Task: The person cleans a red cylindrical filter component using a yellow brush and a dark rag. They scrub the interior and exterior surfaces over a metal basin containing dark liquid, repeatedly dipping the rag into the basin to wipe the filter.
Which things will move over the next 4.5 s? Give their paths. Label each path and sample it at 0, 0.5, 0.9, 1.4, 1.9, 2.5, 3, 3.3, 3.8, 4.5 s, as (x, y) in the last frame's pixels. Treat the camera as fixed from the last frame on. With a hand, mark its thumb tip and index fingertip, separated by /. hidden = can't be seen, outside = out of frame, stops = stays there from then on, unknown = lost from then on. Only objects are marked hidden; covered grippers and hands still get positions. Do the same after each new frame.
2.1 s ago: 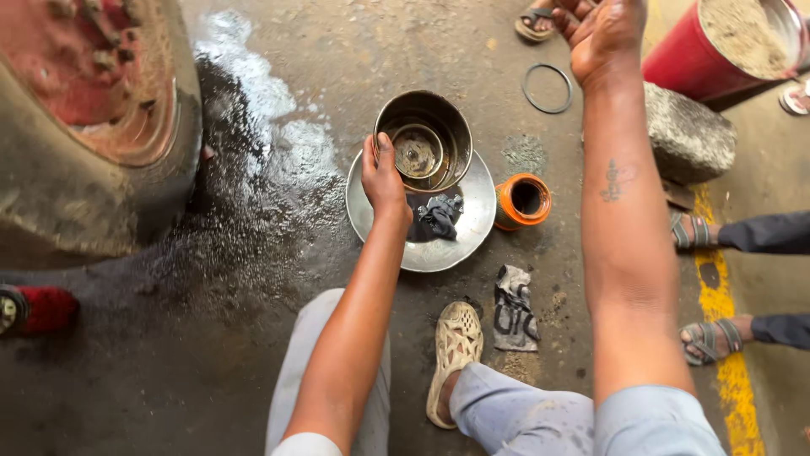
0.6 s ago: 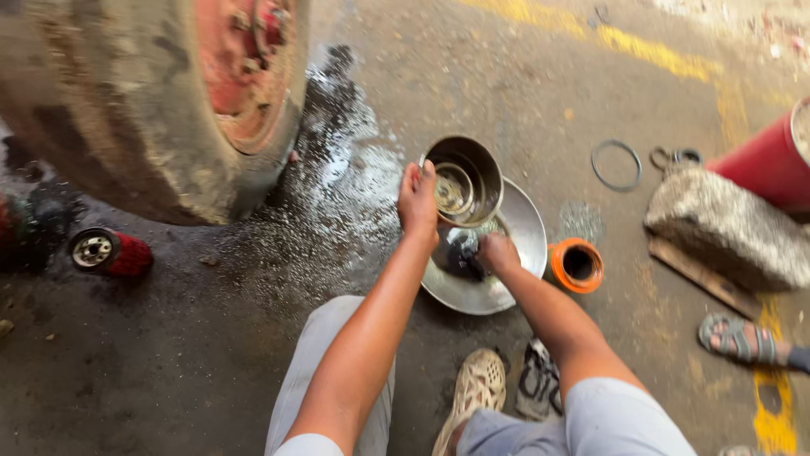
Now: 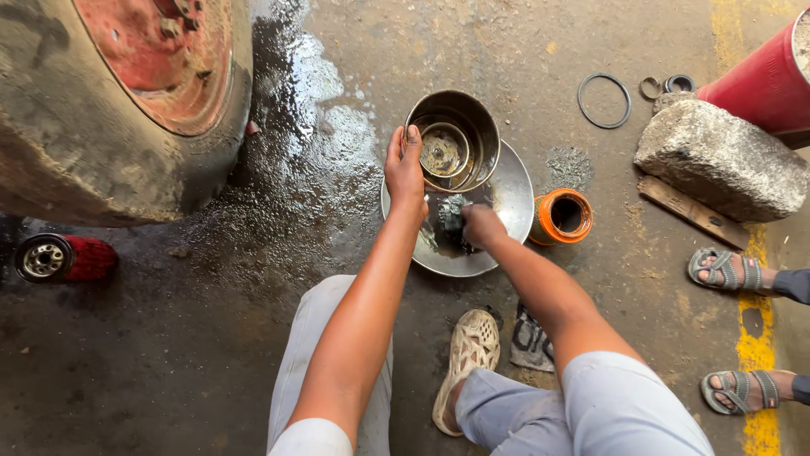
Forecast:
red metal filter cup: (452, 141) (449, 140) (448, 132) (452, 135) (443, 140) (456, 162) (451, 175) (451, 177) (450, 178) (452, 195)
dark wet rag: (456, 218) (452, 216) (462, 208) (451, 219) (449, 223) (476, 118) (471, 140) (477, 149) (464, 155) (454, 175)
left hand: (411, 130)/(402, 127) (408, 131)/(398, 126) (404, 123)/(403, 112) (410, 127)/(406, 115) (401, 130)/(396, 123) (430, 169)/(415, 138) (420, 165)/(417, 135) (425, 164)/(428, 135) (432, 167)/(432, 138) (449, 185)/(440, 138)
right hand: (467, 225)/(463, 217) (474, 194)/(474, 185) (501, 163)/(505, 161) (459, 240)/(444, 212) (462, 221)/(458, 210) (484, 123)/(479, 111) (472, 151)/(473, 132) (474, 158)/(476, 142) (469, 164)/(468, 141) (466, 176)/(453, 158)

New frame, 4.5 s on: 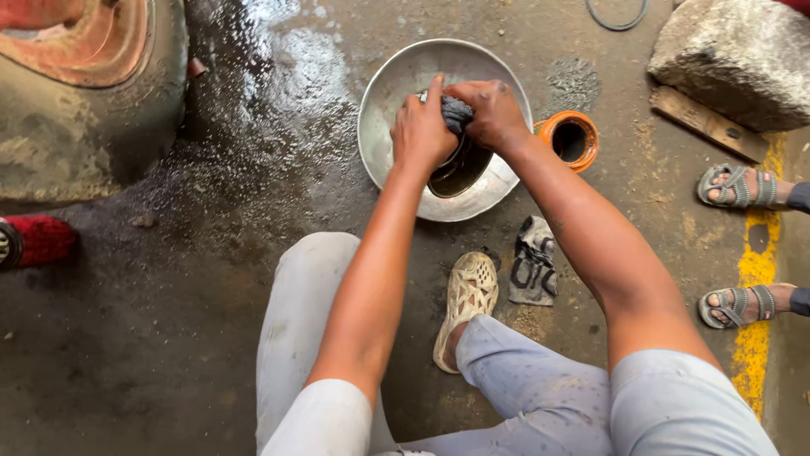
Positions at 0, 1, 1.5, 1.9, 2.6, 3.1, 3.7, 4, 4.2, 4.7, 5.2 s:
red metal filter cup: (453, 137) (404, 87) (486, 52) (507, 43) (415, 82) (427, 100) (434, 104) (435, 112) (439, 114) (442, 115) (425, 118)
dark wet rag: (454, 114) (461, 121) (470, 127) (468, 134) (486, 133) (478, 132) (493, 135) (482, 146) (481, 155) (497, 123) (514, 122)
left hand: (449, 126)/(438, 69) (372, 92)/(352, 54) (458, 79)/(482, 36) (482, 70)/(507, 33) (381, 96)/(363, 67) (404, 85)/(379, 74) (412, 89)/(387, 83) (413, 92)/(390, 89) (417, 94)/(394, 90) (416, 98)/(399, 91) (398, 101)/(385, 96)
right hand: (469, 114)/(453, 93) (477, 122)/(476, 84) (469, 145)/(478, 112) (479, 148)/(474, 112) (480, 135)/(492, 118) (472, 166)/(456, 133) (489, 142)/(502, 128) (466, 174)/(472, 137) (476, 172)/(472, 137) (474, 151)/(465, 128) (512, 131)/(515, 112)

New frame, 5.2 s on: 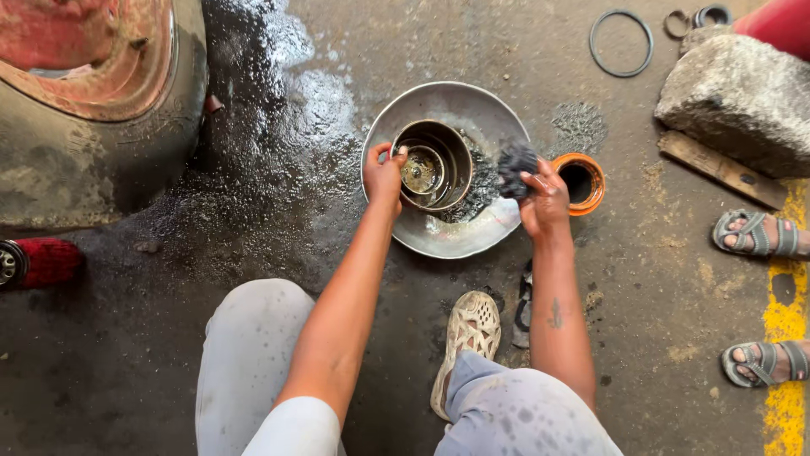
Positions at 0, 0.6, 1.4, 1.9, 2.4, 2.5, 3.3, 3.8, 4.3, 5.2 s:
red metal filter cup: (432, 165) (445, 171) (439, 170) (449, 171) (447, 159) (455, 154) (482, 114) (430, 127) (423, 141) (462, 143)
dark wet rag: (516, 171) (436, 177) (436, 168) (438, 173) (419, 178) (427, 185) (479, 181) (454, 193) (468, 190) (456, 181)
left hand: (405, 151)/(393, 145) (427, 156)/(415, 144) (428, 157)/(415, 140) (435, 157)/(422, 139) (431, 145)/(427, 124) (431, 145)/(439, 119) (462, 133)/(494, 115) (394, 143)/(380, 99) (384, 144)/(376, 116) (443, 150)/(447, 124)
right hand: (517, 178)/(520, 159) (436, 210)/(428, 183) (437, 193)/(430, 162) (423, 198)/(429, 181) (432, 194)/(425, 170) (440, 184)/(438, 176) (476, 176)/(485, 162) (442, 214)/(440, 182) (485, 193)/(482, 174) (430, 180)/(441, 156)

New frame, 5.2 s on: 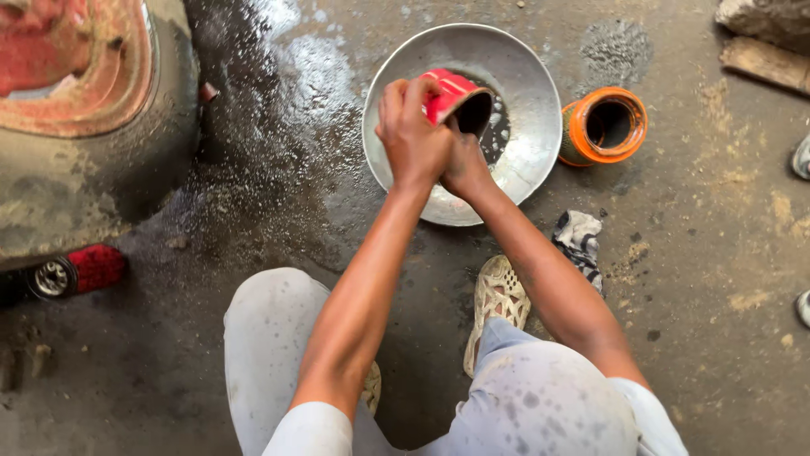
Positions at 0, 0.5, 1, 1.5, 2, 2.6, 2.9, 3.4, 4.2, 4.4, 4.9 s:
red metal filter cup: (453, 106) (448, 105) (449, 68) (437, 64) (420, 67) (398, 86) (388, 85) (410, 106) (443, 155) (439, 150) (445, 148)
dark wet rag: (460, 144) (449, 141) (467, 158) (471, 147) (468, 116) (459, 125) (470, 130) (488, 144) (426, 176) (423, 162) hidden
left hand: (433, 118)/(431, 87) (416, 114)/(418, 84) (419, 86)/(438, 48) (401, 84)/(416, 41) (377, 91)/(350, 33) (356, 89)/(318, 52) (351, 108)/(322, 80) (367, 98)/(359, 87) (417, 120)/(413, 109) (419, 120)/(408, 103) (434, 121)/(425, 93)
right hand: (429, 149)/(438, 119) (466, 131)/(462, 129) (483, 158)/(481, 136) (488, 129)/(484, 123) (509, 80)/(524, 98) (440, 157)/(439, 126) (461, 176)/(436, 145) (498, 134)/(499, 116) (425, 160)/(415, 136) (431, 142)/(426, 125) (431, 152)/(437, 114)

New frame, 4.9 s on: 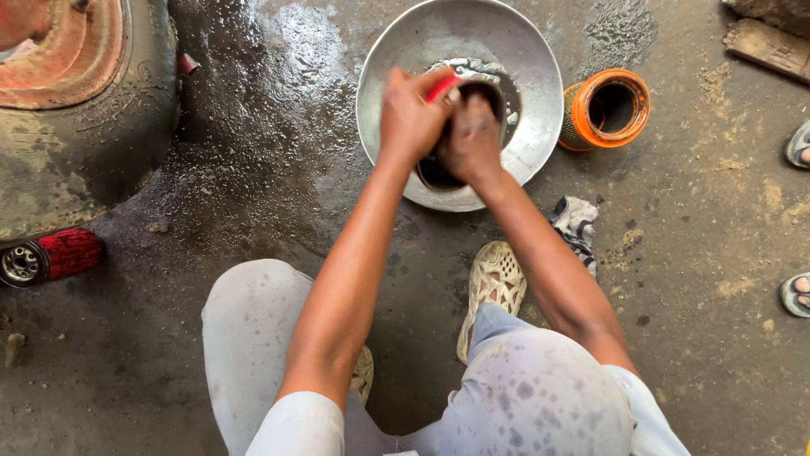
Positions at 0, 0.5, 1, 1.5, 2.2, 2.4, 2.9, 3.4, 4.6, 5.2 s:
red metal filter cup: (461, 127) (459, 108) (471, 111) (474, 72) (461, 92) (489, 98) (501, 67) (484, 51) (429, 75) (453, 113)
dark wet rag: hidden hidden hidden hidden hidden hidden (487, 128) (477, 130) (511, 114) (448, 119)
left hand: (451, 97)/(443, 67) (458, 93)/(447, 62) (459, 98)/(453, 65) (475, 104)/(466, 55) (473, 110)/(449, 57) (469, 105)/(456, 43) (466, 102)/(483, 46) (465, 65)/(483, 34) (393, 91)/(366, 57) (437, 97)/(415, 73)
right hand: (445, 130)/(454, 90) (445, 112)/(454, 97) (448, 105)/(455, 79) (452, 83)/(449, 72) (461, 90)/(455, 75) (477, 93)/(483, 73) (477, 87)/(457, 76) (483, 127)/(486, 109) (530, 107)/(530, 88) (452, 140)/(445, 114)

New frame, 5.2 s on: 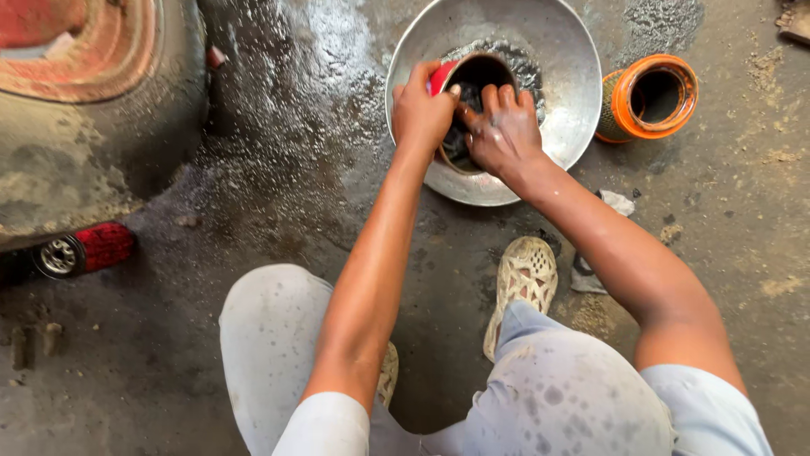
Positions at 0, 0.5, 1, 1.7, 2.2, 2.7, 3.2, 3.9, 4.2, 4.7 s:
red metal filter cup: (472, 108) (464, 102) (470, 102) (454, 54) (500, 63) (424, 71) (424, 73) (460, 113) (458, 117) (450, 132)
dark wet rag: (466, 114) (459, 128) (486, 119) (528, 106) (507, 140) (505, 128) (503, 105) (485, 75) (448, 118) (427, 148)
left hand: (456, 91)/(433, 66) (450, 87)/(432, 56) (448, 91)/(431, 52) (436, 75)/(438, 21) (460, 78)/(496, 27) (381, 72)/(350, 28) (386, 85)/(358, 58) (445, 77)/(421, 76) (445, 79)/(422, 70) (441, 93)/(427, 79)
right hand: (469, 135)/(463, 109) (447, 134)/(453, 122) (464, 123)/(464, 121) (524, 118)/(526, 111) (525, 128)/(536, 133) (537, 105)/(541, 96) (491, 146)/(481, 117) (495, 99)/(496, 74) (447, 129)/(446, 80) (423, 144)/(412, 111)

